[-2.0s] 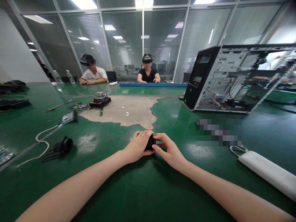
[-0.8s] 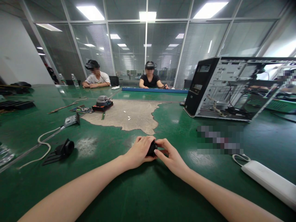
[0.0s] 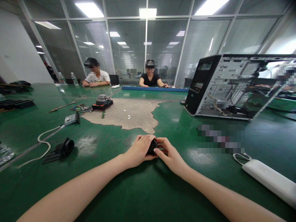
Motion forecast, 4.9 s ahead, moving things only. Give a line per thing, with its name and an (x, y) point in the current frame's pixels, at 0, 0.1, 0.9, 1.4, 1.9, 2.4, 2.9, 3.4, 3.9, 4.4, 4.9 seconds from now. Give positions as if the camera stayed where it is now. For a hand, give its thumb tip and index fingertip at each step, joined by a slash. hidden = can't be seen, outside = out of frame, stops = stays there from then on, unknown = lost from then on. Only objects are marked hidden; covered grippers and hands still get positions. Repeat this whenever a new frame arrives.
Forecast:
right hand: (155, 149)/(155, 142) (155, 149)/(154, 141) (156, 151)/(154, 145) (156, 149)/(155, 144) (156, 151)/(154, 145) (156, 151)/(155, 146) (156, 151)/(155, 144) (156, 149)/(155, 143) (156, 149)/(155, 142) (161, 145)/(163, 140) (154, 152)/(154, 145)

